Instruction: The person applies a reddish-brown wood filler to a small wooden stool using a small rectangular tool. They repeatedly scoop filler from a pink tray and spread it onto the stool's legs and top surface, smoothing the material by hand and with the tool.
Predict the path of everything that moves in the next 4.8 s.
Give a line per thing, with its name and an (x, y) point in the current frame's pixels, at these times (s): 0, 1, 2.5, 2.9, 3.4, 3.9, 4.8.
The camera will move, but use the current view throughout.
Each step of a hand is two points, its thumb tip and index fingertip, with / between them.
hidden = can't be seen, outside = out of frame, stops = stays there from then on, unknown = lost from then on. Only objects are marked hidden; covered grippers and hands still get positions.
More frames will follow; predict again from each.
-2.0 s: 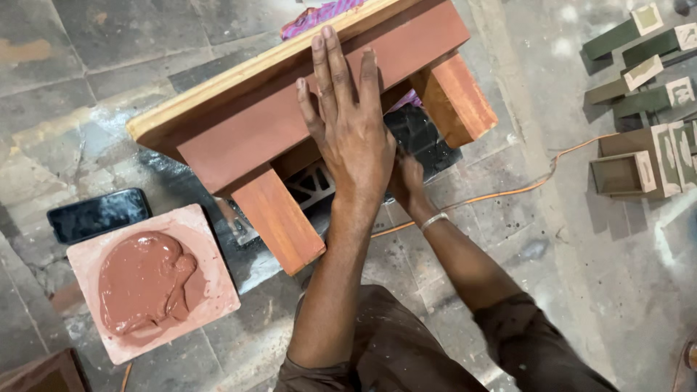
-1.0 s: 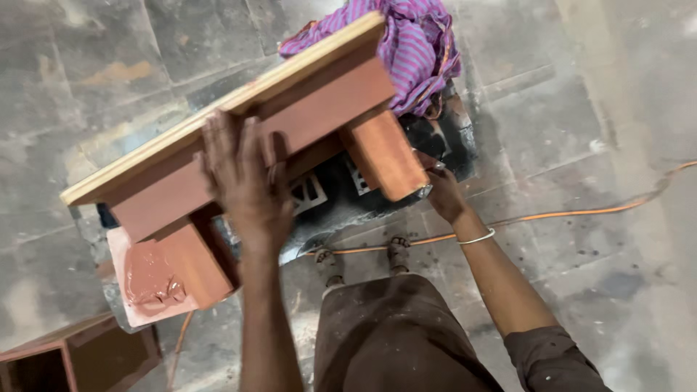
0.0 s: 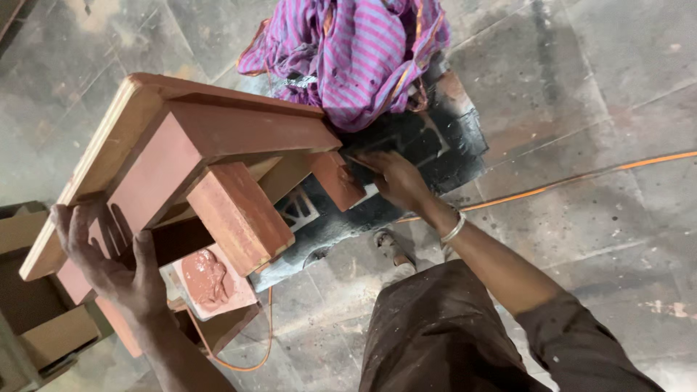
small rectangular metal filler scraper: (353, 170) (336, 163) (286, 270) (167, 271) (183, 258) (181, 240) (169, 239)
left hand: (146, 227)/(81, 210) (165, 218)/(104, 203) (178, 233)/(119, 223) (173, 297)/(169, 275) (162, 265)/(171, 244) (160, 254)/(169, 224) (146, 252)/(157, 221)
right hand: (382, 179)/(360, 159) (358, 183)/(329, 166) (305, 278)/(278, 236) (211, 288)/(180, 244) (257, 284)/(195, 272) (200, 131)/(204, 38) (227, 119)/(177, 76)

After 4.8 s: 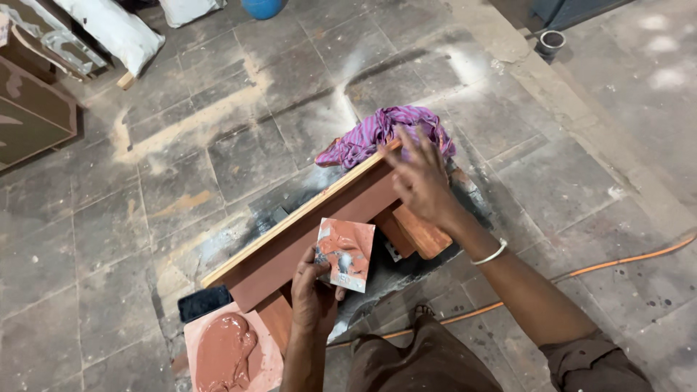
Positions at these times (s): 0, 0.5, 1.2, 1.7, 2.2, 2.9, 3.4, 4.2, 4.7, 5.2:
small rectangular metal filler scraper: (344, 254) (352, 250) (334, 254) (372, 246) (384, 254) (313, 243) (276, 273) (251, 286) (219, 290) (221, 296)
left hand: (324, 264)/(335, 239) (332, 259)/(344, 235) (318, 265)/(322, 242) (354, 255)/(364, 232) (363, 258)/(374, 226) (289, 252)/(301, 222) (251, 277)/(273, 249) (227, 289)/(248, 260) (196, 298)/(215, 270) (198, 305)/(213, 278)
right hand: (399, 172)/(386, 139) (398, 162)/(407, 120) (372, 204)/(366, 164) (409, 171)/(405, 136) (450, 221)/(415, 211) (389, 196)/(381, 165) (380, 171)/(403, 127) (327, 237)/(334, 186) (274, 261)/(278, 206) (287, 254)/(285, 205)

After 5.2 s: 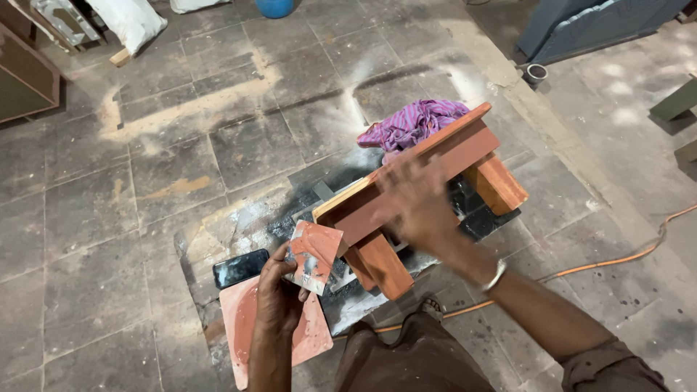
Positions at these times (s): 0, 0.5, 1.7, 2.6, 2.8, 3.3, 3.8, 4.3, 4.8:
small rectangular metal filler scraper: (313, 256) (293, 279) (302, 266) (288, 269) (287, 274) (311, 298) (341, 298) (398, 290) (410, 234)
left hand: (291, 263)/(302, 238) (274, 288)/(283, 262) (280, 271)/(296, 247) (266, 271)/(286, 252) (264, 279)/(282, 259) (287, 291)/(311, 268) (317, 288)/(342, 269) (376, 278)/(399, 265) (385, 234)/(399, 216)
right hand: (377, 217)/(384, 167) (330, 255)/(328, 196) (353, 238)/(367, 186) (338, 248)/(328, 215) (342, 235)/(333, 200) (348, 305)/(306, 278) (446, 309)/(390, 243) (451, 295)/(419, 267) (493, 184)/(490, 159)

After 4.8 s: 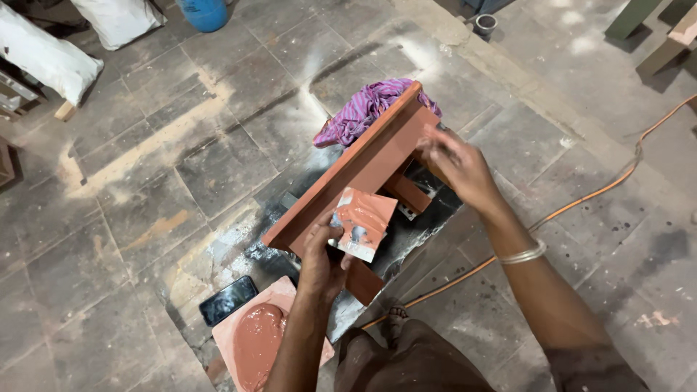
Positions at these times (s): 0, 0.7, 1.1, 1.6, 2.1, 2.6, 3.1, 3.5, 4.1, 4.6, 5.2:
small rectangular metal filler scraper: (362, 223) (351, 239) (340, 247) (336, 265) (356, 273) (308, 223) (267, 196) (270, 211) (304, 293) (321, 315) (319, 255)
left hand: (337, 229)/(348, 207) (327, 242)/(343, 220) (316, 249)/(335, 227) (309, 264)/(324, 241) (327, 263)/(348, 245) (282, 232)/(299, 204) (242, 206)/(260, 177) (243, 217)/(263, 188) (273, 282)/(293, 254) (288, 305)/(315, 276) (288, 256)/(302, 232)
right hand: (433, 152)/(426, 128) (413, 119)/(419, 94) (428, 125)/(421, 101) (376, 198)/(341, 177) (403, 253)/(360, 236) (400, 147)/(390, 127) (397, 152)/(382, 137) (416, 126)/(407, 110) (318, 276)/(275, 256) (348, 331)/(327, 286) (378, 281)/(343, 271)

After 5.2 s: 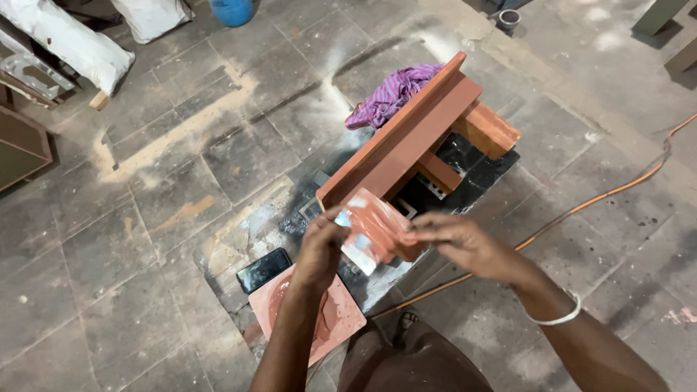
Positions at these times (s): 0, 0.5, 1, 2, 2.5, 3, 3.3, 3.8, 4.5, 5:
small rectangular metal filler scraper: (374, 230) (317, 186) (307, 189) (295, 185) (287, 232) (340, 287) (339, 250) (386, 241) (420, 222) (361, 269)
left hand: (344, 230)/(356, 208) (292, 194)/(305, 169) (281, 195)/(298, 170) (271, 194)/(289, 168) (264, 235)/(284, 211) (315, 276)/(335, 251) (312, 256)/(328, 227) (356, 243)/(365, 218) (405, 236)/(405, 217) (338, 280)/(341, 250)
right hand: (436, 251)/(404, 238) (399, 161)/(391, 148) (410, 140)/(406, 129) (353, 213)/(355, 196) (361, 265)/(344, 227) (363, 287)/(339, 248) (411, 226)/(368, 238) (466, 176)/(396, 136) (465, 222)/(392, 154) (387, 211)/(358, 194)

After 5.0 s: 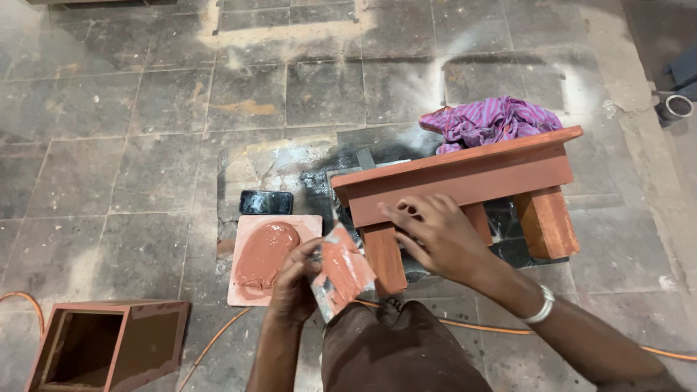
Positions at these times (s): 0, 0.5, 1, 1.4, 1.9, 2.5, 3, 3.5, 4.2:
small rectangular metal filler scraper: (341, 272) (326, 260) (369, 273) (471, 297) (440, 295) (380, 288) (286, 280) (260, 286) (296, 264)
left hand: (314, 269)/(336, 244) (303, 260)/(317, 232) (345, 267)/(363, 243) (443, 283)/(478, 265) (413, 280)/(436, 260) (351, 269)/(369, 259) (259, 267)/(285, 251) (239, 273)/(267, 257) (282, 279)/(286, 268)
right hand: (398, 240)/(381, 206) (400, 208)/(392, 183) (573, 169)/(563, 146) (526, 322)/(509, 282) (499, 313)/(484, 275) (401, 320)/(377, 277) (326, 316)/(295, 261) (314, 313)/(269, 293) (299, 276)/(299, 273)

